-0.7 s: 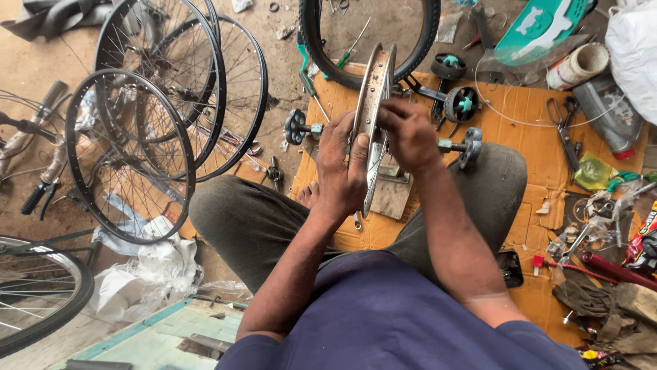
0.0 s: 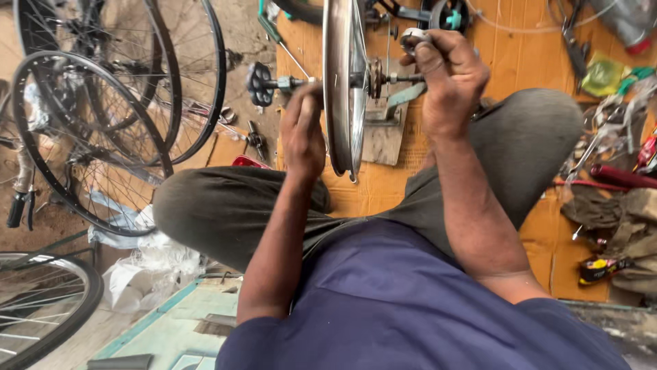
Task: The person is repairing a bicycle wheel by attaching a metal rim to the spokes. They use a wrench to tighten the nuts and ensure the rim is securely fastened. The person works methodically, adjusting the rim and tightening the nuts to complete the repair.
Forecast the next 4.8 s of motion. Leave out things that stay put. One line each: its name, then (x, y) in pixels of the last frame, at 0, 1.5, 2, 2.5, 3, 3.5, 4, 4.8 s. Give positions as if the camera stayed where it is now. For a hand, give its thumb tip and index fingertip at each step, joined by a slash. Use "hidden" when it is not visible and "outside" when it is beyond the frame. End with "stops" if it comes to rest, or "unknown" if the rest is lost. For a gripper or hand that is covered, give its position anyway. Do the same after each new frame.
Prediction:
small silver spoked bicycle wheel: (345, 77) (367, 68) (375, 67) (373, 63) (362, 74) (356, 73) stops
small round metal spoke wrench: (415, 40) (384, 107) (386, 107) (392, 88) (397, 153) (381, 156) (375, 159) (364, 163)
left hand: (309, 101)/(323, 86) (350, 93)/(345, 93) (355, 95)/(345, 85) (354, 93)/(345, 88) (344, 96)/(337, 103) (341, 90)/(337, 96) stops
right hand: (422, 51)/(420, 42) (382, 111)/(389, 100) (385, 114)/(391, 102) (391, 80)/(397, 31) (398, 157)/(393, 143) (385, 163)/(377, 147) (379, 166)/(373, 152) (370, 161)/(364, 156)

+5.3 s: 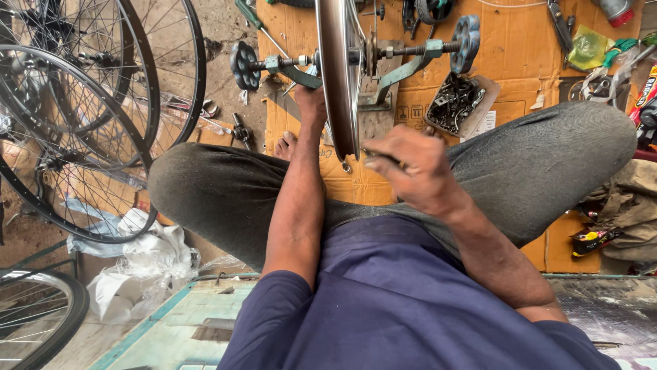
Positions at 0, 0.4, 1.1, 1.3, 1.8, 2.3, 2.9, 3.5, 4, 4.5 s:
small silver spoked bicycle wheel: (340, 58) (334, 58) (337, 58) (340, 57) (347, 53) (335, 51) (370, 39) (344, 49) (322, 49) (355, 35)
small round metal spoke wrench: (374, 154) (351, 156) (355, 156) (374, 142) (371, 94) (343, 73) (342, 64) hidden hidden hidden
left hand: (330, 77)/(325, 85) (322, 78)/(321, 82) (326, 79)/(321, 82) (328, 93)/(323, 97) (326, 121)/(342, 121) (322, 69)/(324, 61) (314, 57)/(316, 57) (301, 45)/(300, 48) (281, 37)/(289, 40) (302, 39)/(311, 40)
right hand: (366, 164)/(364, 146) (348, 165)/(352, 144) (359, 154)/(354, 145) (371, 144)/(369, 129) (368, 104)/(372, 94) (352, 81)/(342, 64) (337, 85)/(342, 34) (605, 179)/(606, 182) outside outside

